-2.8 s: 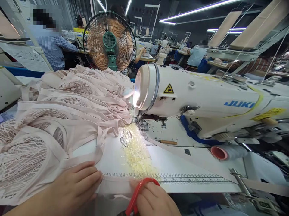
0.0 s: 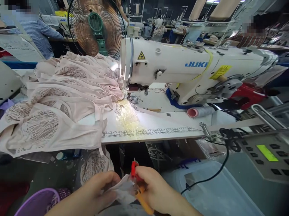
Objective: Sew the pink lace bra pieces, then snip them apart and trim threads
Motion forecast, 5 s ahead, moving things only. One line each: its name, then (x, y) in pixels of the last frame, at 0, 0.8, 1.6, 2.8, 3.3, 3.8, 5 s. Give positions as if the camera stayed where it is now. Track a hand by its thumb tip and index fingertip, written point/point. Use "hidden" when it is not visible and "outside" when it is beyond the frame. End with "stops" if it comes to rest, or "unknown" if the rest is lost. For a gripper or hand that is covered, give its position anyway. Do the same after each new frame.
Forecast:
red and orange scissors: (137, 186) (137, 178) (140, 173) (144, 174) (148, 166) (148, 177) (144, 162)
pink lace bra piece: (122, 191) (127, 184) (128, 184) (124, 182) (130, 181) (130, 178) (127, 175)
left hand: (117, 194)/(120, 194) (125, 186)/(131, 189) (127, 179)/(125, 189) (124, 172)/(118, 181) (132, 168)/(128, 175) (131, 165)/(128, 172) unknown
right hand: (133, 195)/(138, 189) (138, 180)/(136, 181) (128, 181)/(135, 175) (132, 186)/(136, 179) (141, 184)/(144, 176) (147, 198)/(157, 182) (131, 179)/(137, 174)

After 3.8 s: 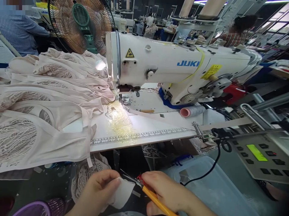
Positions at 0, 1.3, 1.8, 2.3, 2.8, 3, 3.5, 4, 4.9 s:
red and orange scissors: (143, 186) (137, 173) (134, 175) (142, 187) (144, 189) (144, 190) (145, 191) (148, 174) (136, 182)
right hand: (142, 211)/(152, 191) (123, 196)/(130, 187) (130, 202)/(141, 187) outside/(150, 194) (150, 208)/(152, 199) (148, 209)/(154, 201) (146, 208)/(153, 199) (147, 195)/(159, 183) (121, 198)/(128, 191)

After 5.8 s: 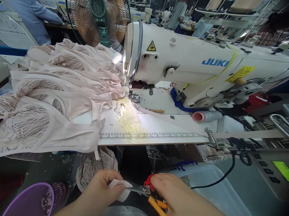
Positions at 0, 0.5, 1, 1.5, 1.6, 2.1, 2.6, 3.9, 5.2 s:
pink lace bra piece: (122, 190) (122, 192) (123, 193) (124, 195) (124, 195) (123, 198) (124, 198) (124, 196) (123, 194)
left hand: (125, 187)/(122, 193) (125, 188)/(122, 194) (126, 191)/(122, 196) (126, 193)/(121, 196) (126, 192)/(121, 197) (123, 197)/(121, 198) (126, 196)/(121, 198) (128, 195)/(122, 197) (128, 194)/(122, 197)
right hand: outside/(157, 199) outside/(159, 202) outside/(163, 204) (154, 215)/(165, 202) (154, 214)/(165, 204) outside/(160, 203) outside/(157, 204) (149, 215)/(161, 203) (130, 207)/(136, 194)

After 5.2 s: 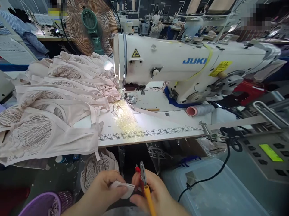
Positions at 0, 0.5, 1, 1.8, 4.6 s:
red and orange scissors: (145, 184) (149, 177) (150, 173) (134, 145) (127, 143)
pink lace bra piece: (125, 190) (124, 190) (130, 189) (117, 159) (111, 144)
left hand: (129, 189)/(124, 194) (124, 180)/(120, 184) (132, 179)/(127, 185) (106, 148)/(112, 143) unknown
right hand: (131, 199)/(137, 189) (134, 184)/(136, 187) (138, 180)/(136, 172) (137, 145)/(139, 150) (126, 143)/(122, 144)

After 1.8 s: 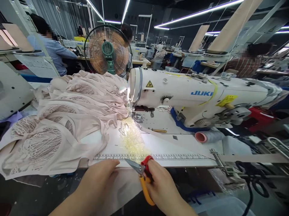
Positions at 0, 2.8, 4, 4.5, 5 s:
red and orange scissors: (143, 171) (134, 166) hidden (136, 163) (135, 162)
pink lace bra piece: (123, 186) (117, 165) stops
right hand: (146, 171)/(148, 179) (133, 166)/(128, 167) unknown

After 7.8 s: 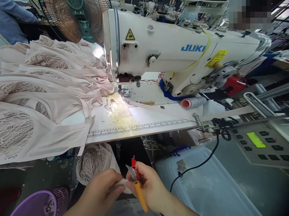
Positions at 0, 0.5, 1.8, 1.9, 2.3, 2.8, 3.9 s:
red and orange scissors: (136, 180) (144, 183) (150, 195) (150, 195) (149, 195) hidden (146, 176)
pink lace bra piece: (123, 184) (129, 191) (124, 185) (124, 185) (124, 184) (125, 183) (129, 186)
left hand: (122, 184)/(122, 188) (127, 187)/(124, 193) (127, 187)/(124, 194) (127, 188)/(124, 194) (127, 187)/(125, 193) (129, 188)/(126, 194) (128, 180)/(124, 190)
right hand: (120, 189)/(132, 181) (142, 212)/(153, 187) (165, 210)/(158, 199) (165, 210)/(158, 199) (154, 210)/(157, 199) unknown

